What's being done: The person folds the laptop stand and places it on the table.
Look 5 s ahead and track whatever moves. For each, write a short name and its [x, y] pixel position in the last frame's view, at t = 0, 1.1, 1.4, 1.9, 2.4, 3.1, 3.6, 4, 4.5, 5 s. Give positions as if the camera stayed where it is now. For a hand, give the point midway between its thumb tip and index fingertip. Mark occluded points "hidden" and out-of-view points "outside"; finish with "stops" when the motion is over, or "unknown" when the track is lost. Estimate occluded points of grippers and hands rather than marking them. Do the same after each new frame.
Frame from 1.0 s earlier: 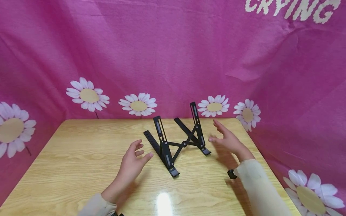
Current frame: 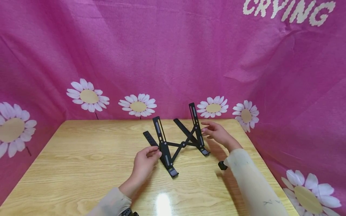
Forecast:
black folding laptop stand: [183, 145] [183, 145] [182, 145] [179, 145] [175, 145] [174, 145] [174, 145] [175, 146] [174, 144] [172, 141]
left hand: [162, 148] [168, 148] [165, 147] [161, 144] [158, 142] stops
right hand: [203, 126] [200, 129] [200, 131] [200, 135] [199, 137] [198, 139] [198, 138] [198, 138] [197, 139] [193, 139]

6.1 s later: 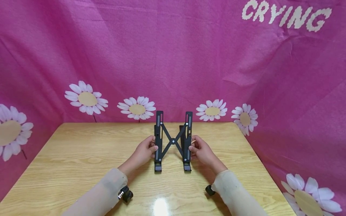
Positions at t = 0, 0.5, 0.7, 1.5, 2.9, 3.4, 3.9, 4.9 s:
left hand: [161, 143] [162, 142] [163, 142] [167, 142] [168, 141] [167, 148] [168, 153] [169, 157]
right hand: [190, 142] [186, 142] [186, 142] [182, 142] [175, 142] [181, 126] [176, 115] [182, 118]

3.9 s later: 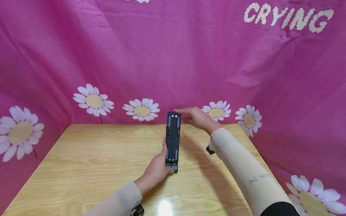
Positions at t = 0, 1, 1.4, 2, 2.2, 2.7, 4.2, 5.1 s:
black folding laptop stand: [173, 141] [178, 142] [179, 143] [180, 143] [179, 143] [177, 144] [176, 149] [176, 148]
left hand: [172, 154] [173, 157] [172, 158] [171, 157] [170, 156] [167, 154] [191, 125] [195, 127]
right hand: [179, 116] [186, 119] [191, 121] [191, 122] [191, 122] [191, 123] [204, 147] [204, 153]

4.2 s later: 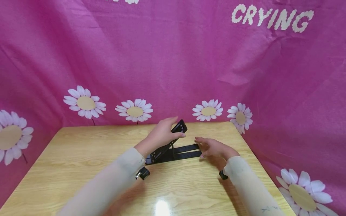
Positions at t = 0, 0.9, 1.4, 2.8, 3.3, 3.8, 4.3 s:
left hand: [184, 124] [188, 126] [187, 126] [183, 127] [180, 128] [176, 130] [172, 130]
right hand: [198, 145] [198, 151] [199, 155] [192, 161] [190, 165] [187, 167] [181, 169]

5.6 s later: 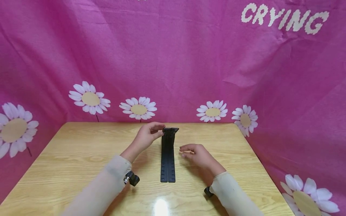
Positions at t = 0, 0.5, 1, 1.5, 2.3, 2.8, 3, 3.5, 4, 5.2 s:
left hand: [167, 129] [167, 137] [168, 138] [168, 137] [167, 136] [167, 136] [168, 135] [166, 134] [168, 130] [167, 136]
right hand: [182, 151] [177, 138] [176, 138] [175, 138] [175, 138] [175, 137] [175, 136] [175, 135] [174, 132] [175, 136]

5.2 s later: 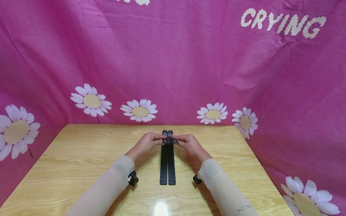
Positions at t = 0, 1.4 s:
left hand: [168, 137] [168, 152]
right hand: [176, 138] [174, 152]

